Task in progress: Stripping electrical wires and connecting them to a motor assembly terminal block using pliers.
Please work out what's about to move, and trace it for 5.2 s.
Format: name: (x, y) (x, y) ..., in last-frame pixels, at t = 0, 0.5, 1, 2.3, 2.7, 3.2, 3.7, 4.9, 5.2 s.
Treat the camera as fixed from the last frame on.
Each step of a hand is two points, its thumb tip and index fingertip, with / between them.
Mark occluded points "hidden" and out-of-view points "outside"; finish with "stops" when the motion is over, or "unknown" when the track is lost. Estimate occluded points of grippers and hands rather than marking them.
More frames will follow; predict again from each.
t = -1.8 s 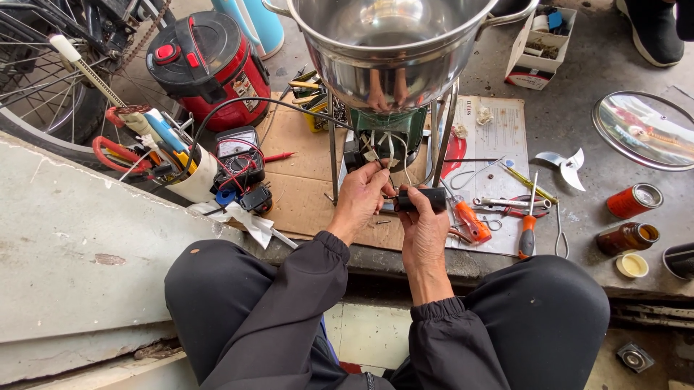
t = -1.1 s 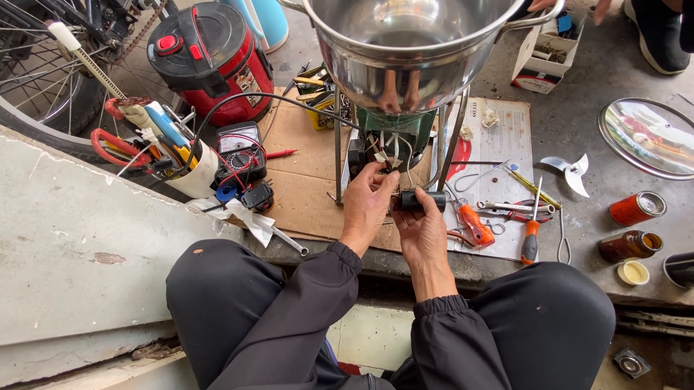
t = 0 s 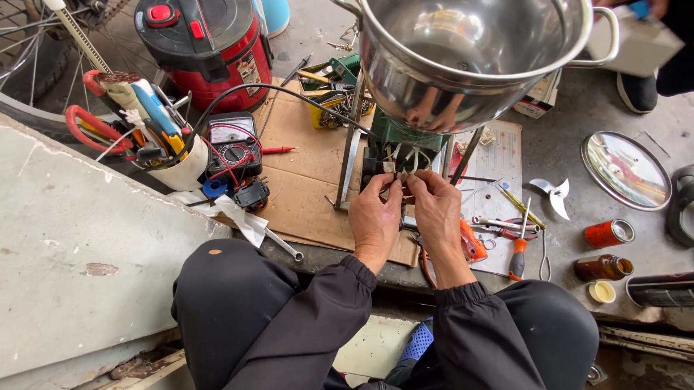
right hand: (409, 175)/(403, 172) (417, 180)/(415, 178) (416, 180)/(414, 175) (419, 179)/(415, 178) (421, 182)/(418, 183) (421, 182)/(415, 184) (419, 183)/(413, 184) (424, 179)/(419, 177) (426, 176)/(421, 175)

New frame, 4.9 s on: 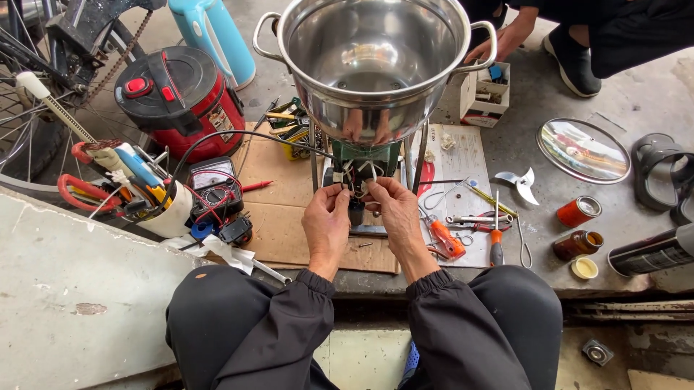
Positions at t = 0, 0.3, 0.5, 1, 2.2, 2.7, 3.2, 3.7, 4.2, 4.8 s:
left hand: (344, 193)/(343, 189) (346, 193)/(345, 188) (350, 193)/(348, 189) (351, 193)/(349, 189) (355, 195)/(355, 194) (349, 187)/(349, 187) (347, 188)/(350, 189) (345, 188)/(350, 190) (341, 187)/(346, 188) (352, 199)/(325, 165)
right hand: (372, 183)/(368, 183) (372, 181)/(370, 181) (371, 180)/(369, 181) (373, 173)/(371, 175) (368, 178)/(367, 178) (368, 184)/(368, 181) (351, 181)/(350, 179) (356, 179)/(354, 181) (355, 189)/(353, 185) (367, 186)/(366, 183)

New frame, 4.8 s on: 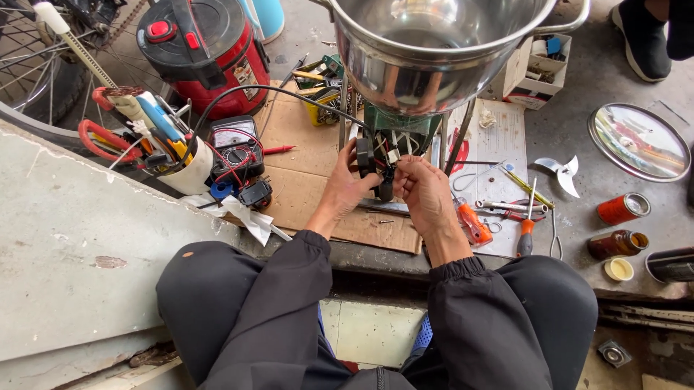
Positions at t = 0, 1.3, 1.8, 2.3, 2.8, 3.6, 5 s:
left hand: (383, 176)/(356, 137) (356, 147)/(360, 145) (362, 156)/(362, 140) (361, 155)/(359, 140) (362, 161)/(357, 140) (387, 176)/(351, 125) (381, 177)/(339, 139)
right hand: (402, 163)/(401, 160) (404, 160)/(404, 157) (404, 159)/(403, 156) (401, 159)/(401, 156) (401, 161)/(401, 157) (401, 162)/(400, 156) (541, 168)/(526, 175)

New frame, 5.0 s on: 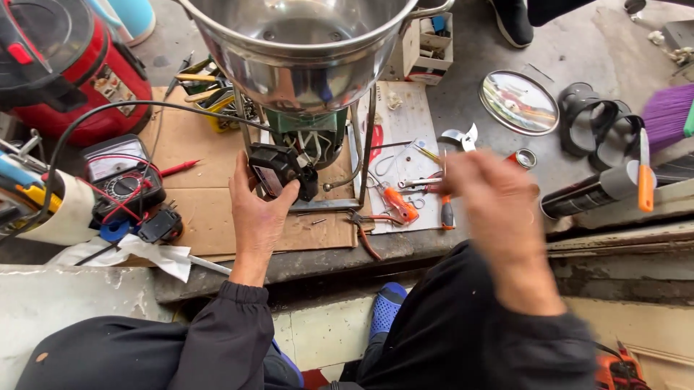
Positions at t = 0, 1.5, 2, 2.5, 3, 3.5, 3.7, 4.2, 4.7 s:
black plastic terminal box cover: (275, 171) (297, 179) (290, 178) (296, 178) (281, 188) (281, 183) (284, 180) (277, 174) (275, 173)
red and black long-nose pliers: (428, 187) hidden (436, 179) (404, 212) (357, 258) (335, 240) (338, 228) (339, 225) (337, 223)
silver wrench: (423, 182) (422, 180) (421, 165) (421, 158) stops
left hand: (298, 186)/(240, 151) (269, 151)/(288, 169) (287, 157)/(271, 167) (280, 159)/(290, 172) (275, 162)/(282, 175) (267, 162)/(285, 177) (283, 158)/(274, 173) (286, 157)/(259, 168) (290, 158)/(257, 166)
right hand: (451, 158)/(438, 166) (421, 189)/(415, 181) (425, 172)/(423, 166) unknown

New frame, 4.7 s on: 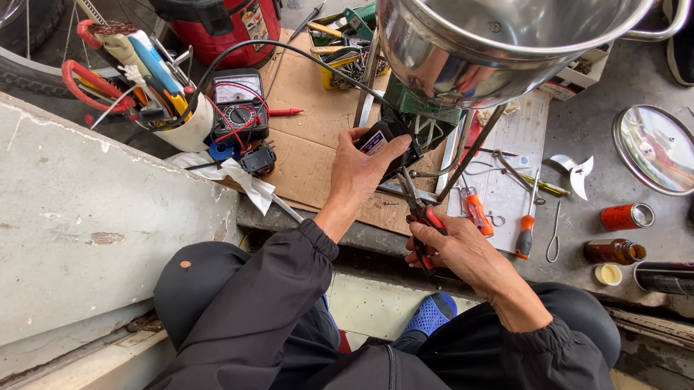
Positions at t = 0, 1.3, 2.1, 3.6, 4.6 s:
black plastic terminal box cover: (387, 147) (387, 144) (388, 148) (417, 162) (411, 158)
red and black long-nose pliers: (419, 214) (414, 213) (410, 219) (402, 208) (403, 206)
left hand: (414, 139)/(368, 134) (410, 139)/(368, 131) (388, 133)/(379, 146) (388, 148)/(410, 155) (385, 147)/(407, 152)
right hand: (414, 222)/(410, 227) (400, 218)/(401, 237) (398, 227)/(398, 228) (407, 208)/(374, 201) (401, 210)/(368, 207)

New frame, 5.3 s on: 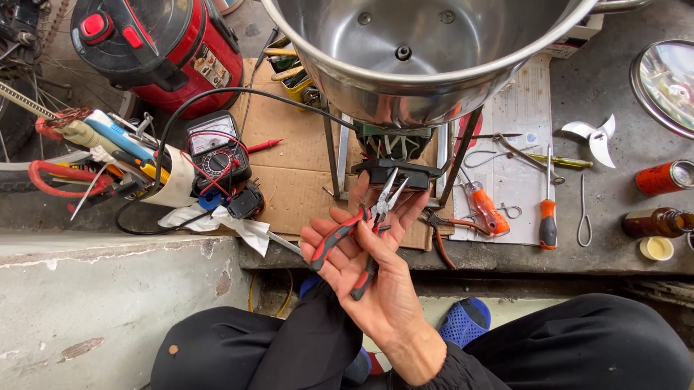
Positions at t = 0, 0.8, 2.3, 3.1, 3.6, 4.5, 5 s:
black plastic terminal box cover: (398, 175) (396, 176) (391, 173) (394, 173) (389, 170) (365, 163) (368, 167)
red and black long-nose pliers: (367, 224) (361, 226) (402, 230) (375, 232) (382, 230) (468, 235) (421, 242)
left hand: (369, 195)/(385, 176) (361, 192)/(381, 177) (350, 162)/(383, 164) (367, 184)/(394, 159) (355, 166)/(388, 150) (362, 155)/(353, 158) (387, 165)/(348, 152)
right hand: (367, 224)/(334, 212) (362, 223)/(338, 219) (396, 237)/(385, 260) (379, 235)/(354, 232) (379, 232)/(361, 239) (460, 253)/(462, 264) (417, 258)/(416, 266)

